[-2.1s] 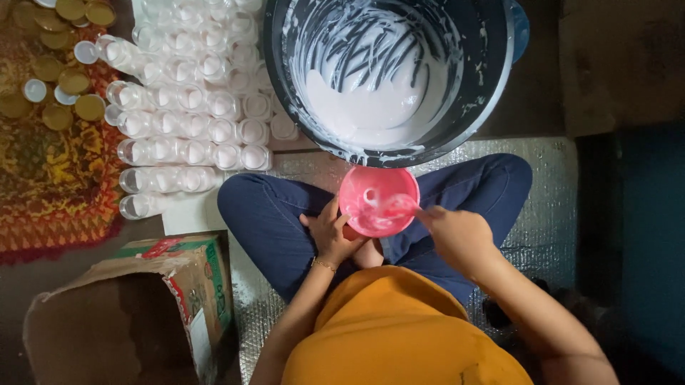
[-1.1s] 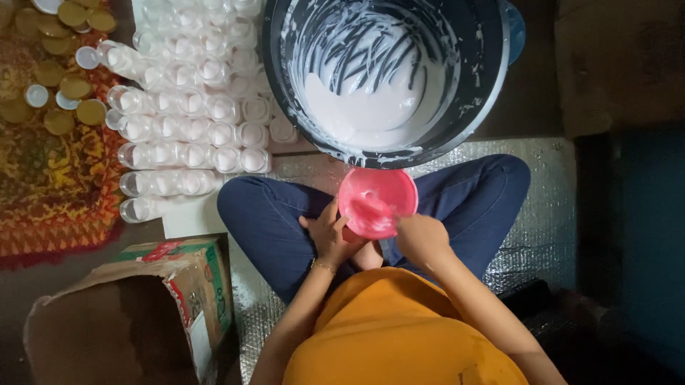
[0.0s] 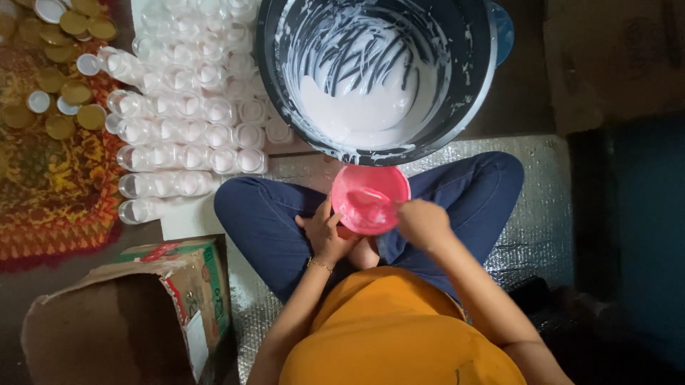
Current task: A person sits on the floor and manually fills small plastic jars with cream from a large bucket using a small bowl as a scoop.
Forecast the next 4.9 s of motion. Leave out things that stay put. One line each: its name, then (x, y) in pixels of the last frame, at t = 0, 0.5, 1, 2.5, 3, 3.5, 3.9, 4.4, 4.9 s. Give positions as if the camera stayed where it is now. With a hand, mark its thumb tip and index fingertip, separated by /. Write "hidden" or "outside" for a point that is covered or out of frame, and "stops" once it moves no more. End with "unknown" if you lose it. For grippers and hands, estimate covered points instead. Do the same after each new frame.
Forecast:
pink plastic spoon: (380, 201) (378, 199) (376, 198) (379, 195) (390, 204) (380, 205) (380, 204) (382, 177) (385, 194)
right hand: (403, 216)/(406, 222) (411, 216)/(403, 211) (403, 213)/(404, 218) (406, 204)/(405, 205) (411, 212)/(406, 212) (407, 222)/(404, 219) (408, 217)/(401, 214) (408, 201)/(391, 187) (410, 200)/(398, 199)

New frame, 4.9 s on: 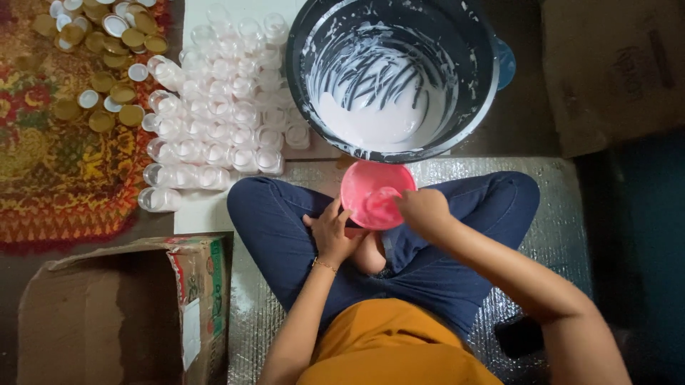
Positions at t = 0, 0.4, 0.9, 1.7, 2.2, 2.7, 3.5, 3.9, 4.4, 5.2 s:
pink plastic spoon: (389, 197) (389, 199) (389, 197) (385, 200) (383, 203) (382, 201) (382, 214) (385, 201) (401, 195) (400, 178)
right hand: (412, 202)/(401, 201) (413, 206)/(403, 206) (417, 205)/(403, 202) (410, 215)/(403, 208) (410, 216)/(410, 221) (410, 216)/(411, 220) (408, 223)/(410, 232) (410, 215)/(410, 220) (429, 204)/(419, 204) (420, 211)/(412, 190)

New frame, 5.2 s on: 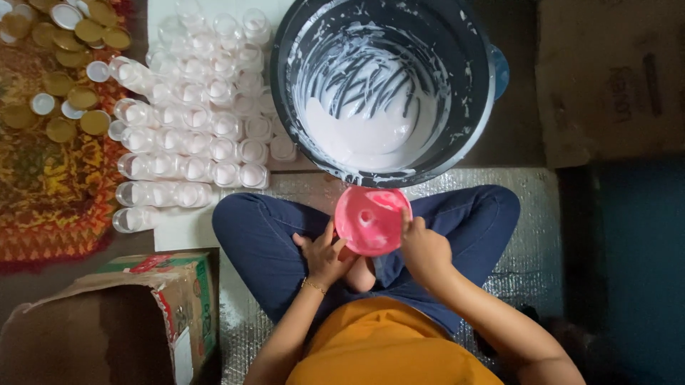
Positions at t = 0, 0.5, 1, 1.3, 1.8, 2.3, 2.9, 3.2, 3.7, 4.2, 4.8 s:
pink plastic spoon: (395, 204) (377, 231) (394, 205) (390, 208) (375, 206) (377, 216) (387, 220) (399, 241) (375, 227) (378, 221) (385, 217)
right hand: (414, 241)/(406, 217) (402, 251)/(394, 241) (413, 241)/(402, 220) (415, 231)/(401, 219) (407, 213)/(391, 212) (403, 223)/(385, 219) (416, 234)/(408, 231) (425, 244)/(425, 252) (400, 240)/(400, 246) (401, 239)/(408, 244) (405, 238)/(406, 238)

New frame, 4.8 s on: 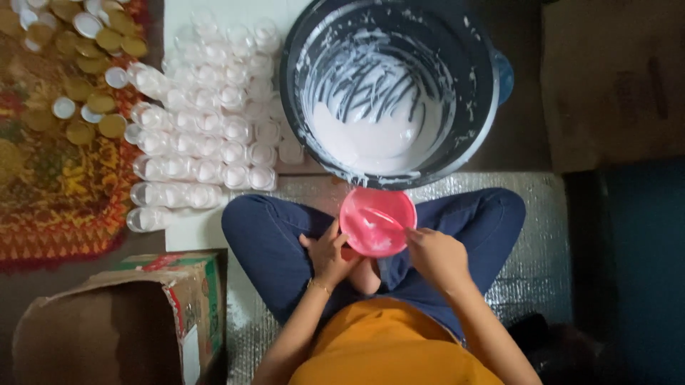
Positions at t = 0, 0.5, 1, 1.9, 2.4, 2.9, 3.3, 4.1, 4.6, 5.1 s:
pink plastic spoon: (390, 220) (424, 84) (386, 91) (350, 137) (345, 99) (362, 59) (356, 91) (406, 59) (367, 85) (378, 148)
left hand: (364, 247)/(348, 237) (355, 227)/(331, 215) (316, 118)/(284, 107) (297, 70)/(279, 70) (300, 72)/(282, 73) (299, 71)/(283, 74) (299, 71)/(282, 74) (298, 76)/(282, 79) stops
right hand: (409, 241)/(410, 241) (419, 124)/(420, 128) (392, 110)/(393, 114) (372, 131)/(371, 130) (364, 110)/(367, 112) (375, 71)/(377, 69) (377, 103)/(379, 102) (412, 85)/(413, 76) (387, 110)/(384, 103) (403, 142)/(399, 144)

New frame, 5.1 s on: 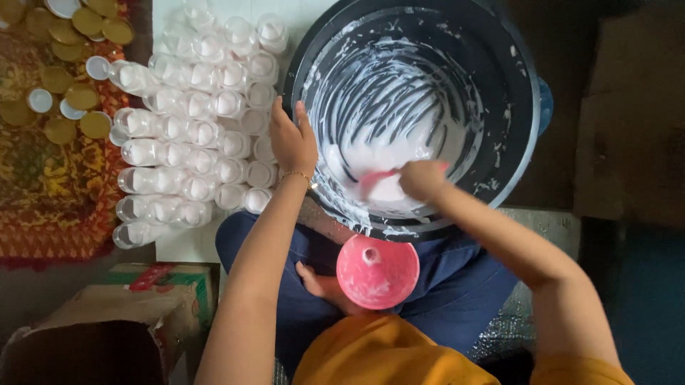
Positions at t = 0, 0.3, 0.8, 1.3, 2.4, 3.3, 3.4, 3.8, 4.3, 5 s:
pink plastic spoon: (383, 175) (452, 110) (407, 179) (365, 180) (380, 184) (399, 239) (394, 257) (391, 282) (394, 291) (393, 271)
left hand: (297, 102)/(279, 98) (296, 102)/(277, 99) (297, 103)/(280, 100) (294, 102)/(276, 98) (272, 240)/(241, 231) (278, 244)/(246, 232) (279, 245)/(245, 233) (279, 249)/(246, 238) (342, 297)/(314, 268) (361, 289)/(352, 277)
right hand: (412, 175)/(407, 173) (465, 127)/(469, 114) (423, 173)/(424, 176) (384, 187)/(382, 182) (399, 194)/(399, 189) (421, 248)/(425, 258) (418, 267)/(417, 264) (421, 305)/(410, 282) (428, 340)/(414, 300) (407, 316)/(408, 290)

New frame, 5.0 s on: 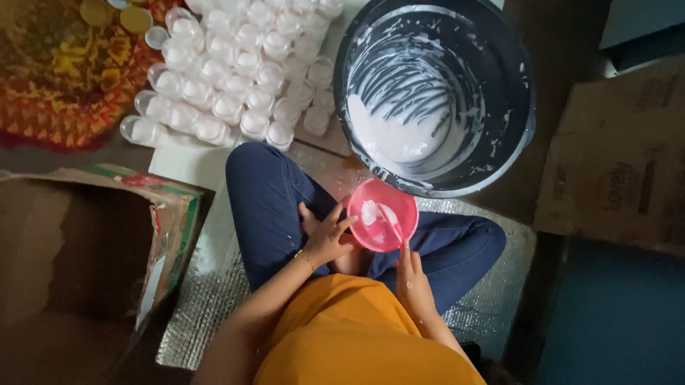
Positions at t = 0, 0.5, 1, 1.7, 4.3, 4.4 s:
right hand: (396, 267)/(404, 242) (397, 266)/(402, 240) (396, 266)/(399, 241) (395, 265)/(395, 240) (409, 251)/(400, 225) (405, 258)/(394, 239)

